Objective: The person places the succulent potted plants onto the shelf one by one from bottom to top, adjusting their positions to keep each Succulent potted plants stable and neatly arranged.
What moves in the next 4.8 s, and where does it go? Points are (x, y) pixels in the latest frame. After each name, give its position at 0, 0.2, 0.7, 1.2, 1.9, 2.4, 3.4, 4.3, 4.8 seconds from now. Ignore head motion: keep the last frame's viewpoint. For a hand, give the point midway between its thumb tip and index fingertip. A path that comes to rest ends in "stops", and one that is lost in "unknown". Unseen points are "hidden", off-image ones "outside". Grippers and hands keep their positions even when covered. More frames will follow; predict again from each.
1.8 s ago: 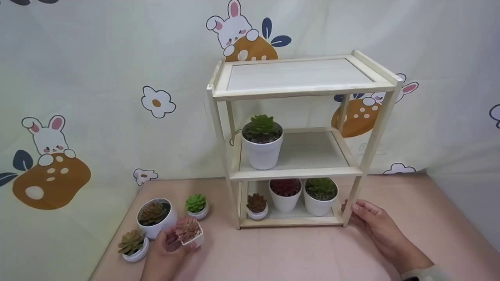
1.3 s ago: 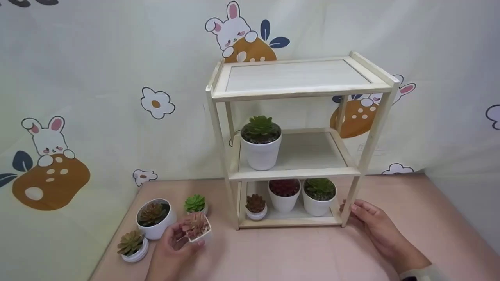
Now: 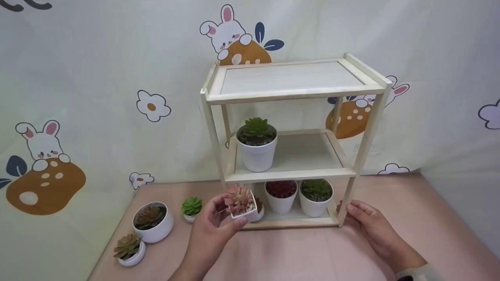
pink succulent in square white pot: (242, 205) (252, 200) (269, 186) (282, 175) (290, 166) (294, 162) (294, 155) (295, 153) (296, 152)
left hand: (236, 206) (246, 202) (263, 191) (275, 179) (283, 170) (286, 166) (288, 161) (287, 164) (289, 169)

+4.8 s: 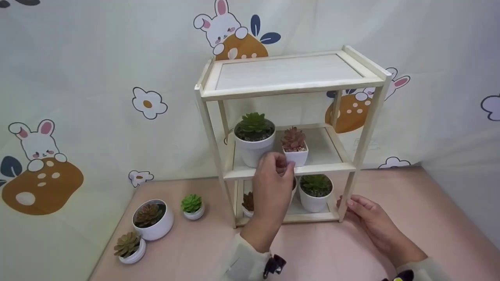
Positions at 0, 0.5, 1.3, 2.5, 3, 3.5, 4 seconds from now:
left hand: (287, 165) (288, 167) (281, 173) (213, 181) (198, 189) (192, 198) (190, 203)

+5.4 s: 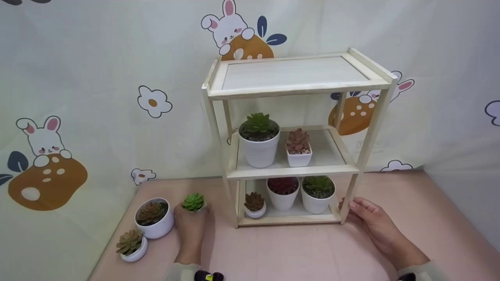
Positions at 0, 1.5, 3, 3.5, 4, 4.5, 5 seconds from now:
bright green succulent in small round pot: (193, 205) (202, 183) (258, 191) (286, 187) (312, 182) (327, 175) (332, 172)
left hand: (202, 206) (202, 186) (256, 193) (281, 190) (308, 185) (323, 181) (329, 177)

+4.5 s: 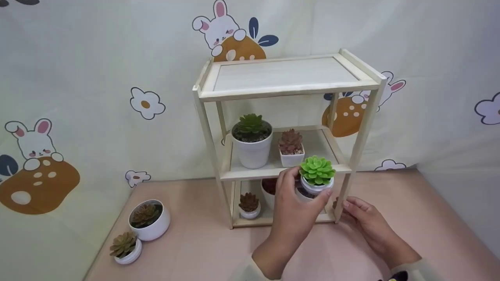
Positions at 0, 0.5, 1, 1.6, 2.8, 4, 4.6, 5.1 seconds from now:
bright green succulent in small round pot: (316, 176) (323, 173) (329, 168) (331, 160) (330, 151) stops
left hand: (315, 181) (321, 178) (327, 172) (327, 168) (327, 158) (325, 155) (326, 162) (318, 171)

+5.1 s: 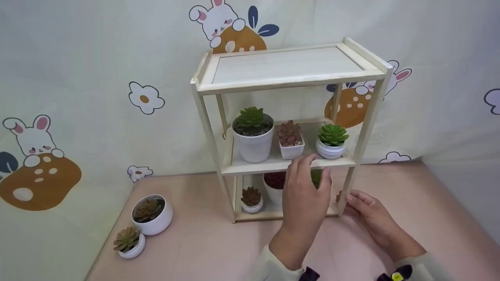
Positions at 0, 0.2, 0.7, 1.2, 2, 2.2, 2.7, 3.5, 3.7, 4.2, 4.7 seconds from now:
left hand: (321, 165) (311, 173) (282, 186) (246, 191) (155, 201) (142, 208) (128, 225) (125, 240) (128, 244) stops

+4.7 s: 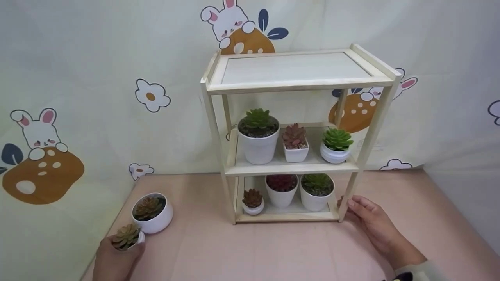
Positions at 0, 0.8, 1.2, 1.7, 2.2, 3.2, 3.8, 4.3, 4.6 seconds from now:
yellowish succulent in small round pot: (127, 239) (127, 232) (136, 227) (156, 219) (171, 216) (191, 168) (215, 120) (233, 84) (249, 68)
left hand: (127, 245) (127, 235) (139, 229) (156, 223) (172, 215) (191, 168) (210, 126) (227, 97) (240, 81)

